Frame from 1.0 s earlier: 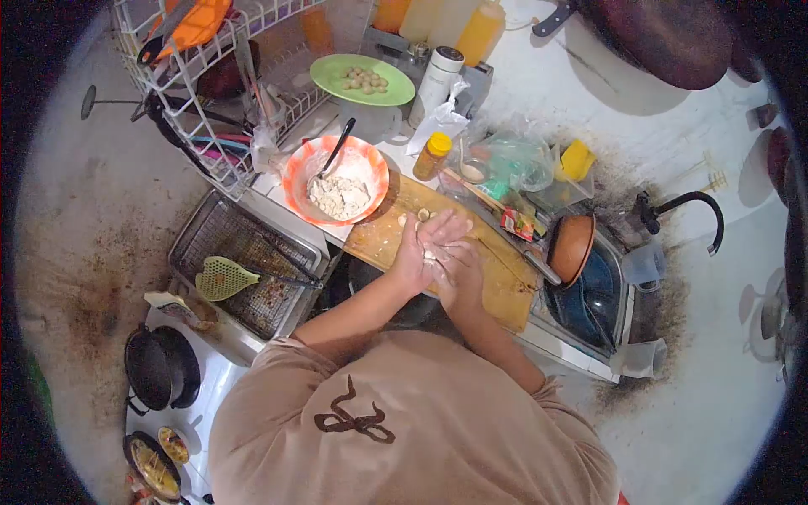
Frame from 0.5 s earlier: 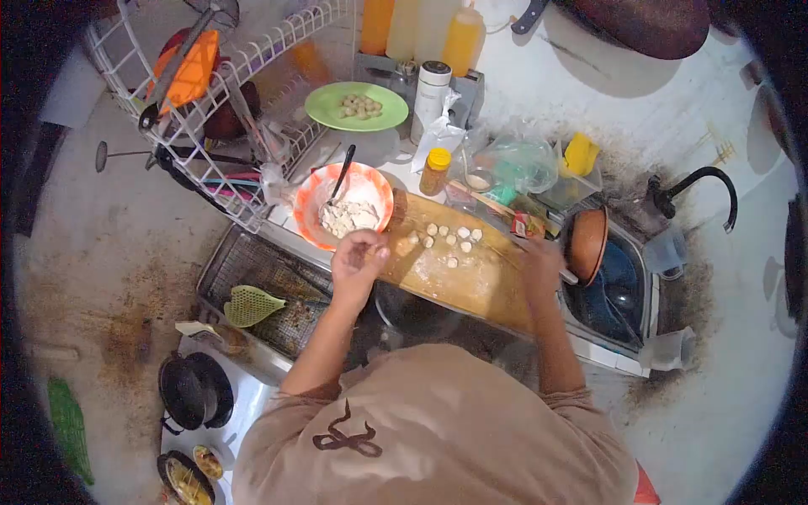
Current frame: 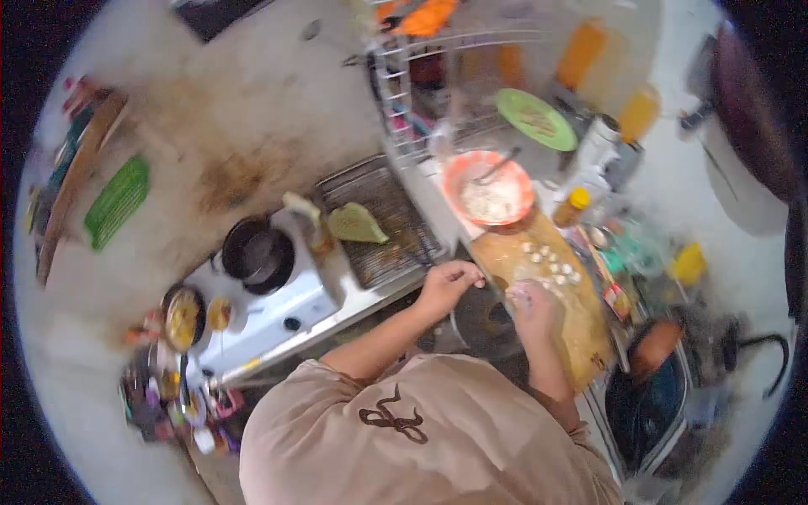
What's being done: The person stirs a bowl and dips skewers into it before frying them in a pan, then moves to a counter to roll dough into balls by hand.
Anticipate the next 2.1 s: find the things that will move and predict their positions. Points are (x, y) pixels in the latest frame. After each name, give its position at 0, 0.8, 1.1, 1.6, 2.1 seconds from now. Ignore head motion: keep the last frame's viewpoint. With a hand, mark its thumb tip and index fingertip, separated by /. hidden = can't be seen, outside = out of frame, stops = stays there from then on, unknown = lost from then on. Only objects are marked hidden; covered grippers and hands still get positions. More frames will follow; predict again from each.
left hand: (476, 274)/(479, 277) (288, 368)/(284, 357) (252, 372)/(249, 363) (257, 356)/(252, 346) (269, 344)/(266, 334)
right hand: (520, 295)/(516, 290) (501, 184)/(501, 179) (496, 169)/(503, 170) (501, 175)/(509, 176) (459, 173)/(464, 167)

